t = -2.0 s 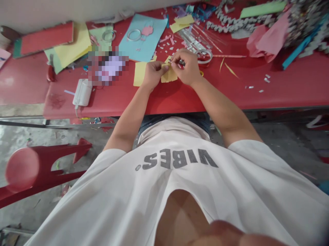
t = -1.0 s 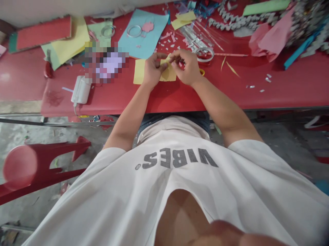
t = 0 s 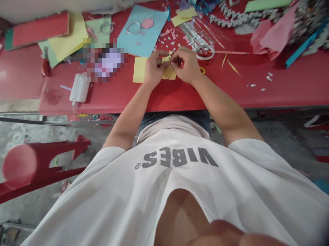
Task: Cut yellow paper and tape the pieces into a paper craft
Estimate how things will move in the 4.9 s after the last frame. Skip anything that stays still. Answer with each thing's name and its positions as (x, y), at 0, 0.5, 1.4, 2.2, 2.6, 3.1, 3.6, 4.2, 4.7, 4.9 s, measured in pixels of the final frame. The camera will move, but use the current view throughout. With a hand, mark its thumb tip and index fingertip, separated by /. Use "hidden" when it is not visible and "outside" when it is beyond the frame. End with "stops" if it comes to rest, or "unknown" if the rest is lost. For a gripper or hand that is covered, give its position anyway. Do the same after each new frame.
white tape roll: (205, 52) (205, 52) (205, 52) (205, 52) (205, 52) (205, 52) (203, 50) (193, 50) (177, 48) (176, 58)
left hand: (168, 64)/(168, 56) (171, 62)/(171, 61) (172, 61)/(171, 63) (168, 64)/(170, 58) (169, 66)/(170, 56) (169, 64)/(168, 68) (163, 68)/(163, 71) (166, 72)/(165, 68) (167, 65)/(167, 64) (167, 62)/(167, 60)
right hand: (170, 66)/(171, 65) (167, 66)/(171, 66) (172, 63)/(171, 63) (172, 65)/(170, 62) (172, 65)/(170, 64) (171, 60)/(170, 66) (198, 55)/(195, 50) (191, 55)/(189, 56) (177, 58)/(176, 53) (171, 63)/(175, 57)

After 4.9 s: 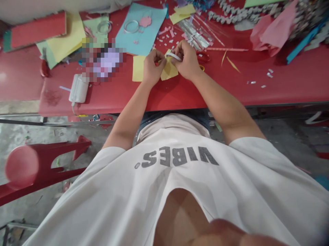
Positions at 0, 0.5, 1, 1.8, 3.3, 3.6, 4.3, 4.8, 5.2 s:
white tape roll: (174, 56) (176, 55) (177, 55) (176, 56) (171, 49) (167, 47) (178, 48) stops
left hand: (165, 60)/(165, 58) (166, 64)/(166, 58) (169, 61)/(165, 59) (170, 61)/(166, 63) (171, 64)/(169, 56) (169, 61)/(169, 58) unknown
right hand: (170, 61)/(173, 55) (169, 59)/(173, 48) (173, 57)/(175, 50) (170, 59)/(170, 51) (172, 66)/(164, 50) unknown

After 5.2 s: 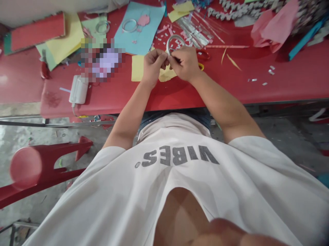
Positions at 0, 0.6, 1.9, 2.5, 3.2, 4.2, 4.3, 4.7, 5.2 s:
white tape roll: (176, 46) (192, 44) (203, 50) stops
left hand: (163, 51)/(162, 58) (160, 49)/(160, 50) (167, 70)/(174, 47) (169, 70)/(175, 47) (165, 61)/(170, 46) (170, 67)/(175, 46) (171, 66)/(175, 45) (173, 71)/(177, 44) (169, 60)/(175, 50)
right hand: (166, 58)/(175, 68) (187, 50)/(191, 48) (177, 45)/(178, 55) (176, 50)/(175, 53) (184, 46)/(184, 45) (177, 51)/(175, 51) (177, 49)/(175, 51) (177, 48)/(174, 51) (177, 55)/(173, 54)

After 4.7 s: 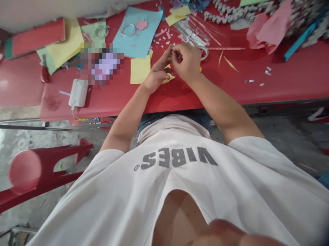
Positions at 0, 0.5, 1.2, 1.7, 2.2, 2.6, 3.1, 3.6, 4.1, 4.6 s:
left hand: (171, 73)/(175, 47) (167, 62)/(173, 53) (166, 74)/(160, 70) (164, 68)/(163, 63) (164, 63)/(160, 63) (165, 62)/(160, 64) (166, 63)/(163, 63) (165, 65)/(164, 64) (166, 65)/(164, 61) (167, 66)/(166, 64)
right hand: (174, 51)/(172, 54) (175, 58)/(171, 57) (174, 54)/(173, 55) (169, 64)/(168, 51) (169, 65)/(167, 53) (168, 64)/(168, 61) (170, 66)/(169, 61) (169, 64)/(169, 60) (169, 66)/(169, 64) (168, 69)/(169, 65)

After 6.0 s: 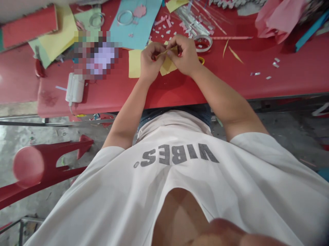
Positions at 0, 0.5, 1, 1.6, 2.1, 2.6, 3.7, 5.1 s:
left hand: (164, 56)/(166, 54) (174, 63)/(176, 51) (176, 69)/(179, 55) (167, 51)/(166, 56) (167, 53)/(166, 53) (168, 52)/(167, 53) (166, 54)/(164, 55) (167, 59)/(168, 55)
right hand: (168, 54)/(168, 53) (170, 50)/(171, 52) (168, 51)/(167, 52) (167, 52)/(168, 51) (168, 53)/(169, 53) (168, 51)/(169, 50) (169, 56)/(168, 57) (173, 55)/(171, 44)

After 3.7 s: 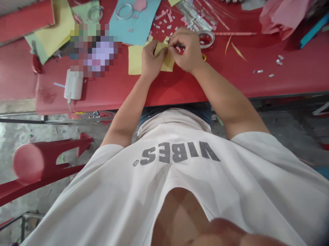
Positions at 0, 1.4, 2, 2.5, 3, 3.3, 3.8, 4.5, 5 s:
left hand: (167, 50)/(165, 51) (167, 55)/(169, 51) (168, 56)/(169, 50) (164, 52)/(163, 48) (165, 54)/(165, 51) (164, 55)/(166, 48) (165, 44)/(165, 47) (169, 57)/(167, 49) (166, 57)/(164, 48)
right hand: (170, 51)/(169, 53) (174, 51)/(172, 39) (175, 50)/(173, 44) (175, 49)/(173, 40) (173, 52)/(169, 48) (174, 52)/(168, 49) (174, 53)/(169, 50) (175, 54)/(172, 52) (174, 48)/(170, 46)

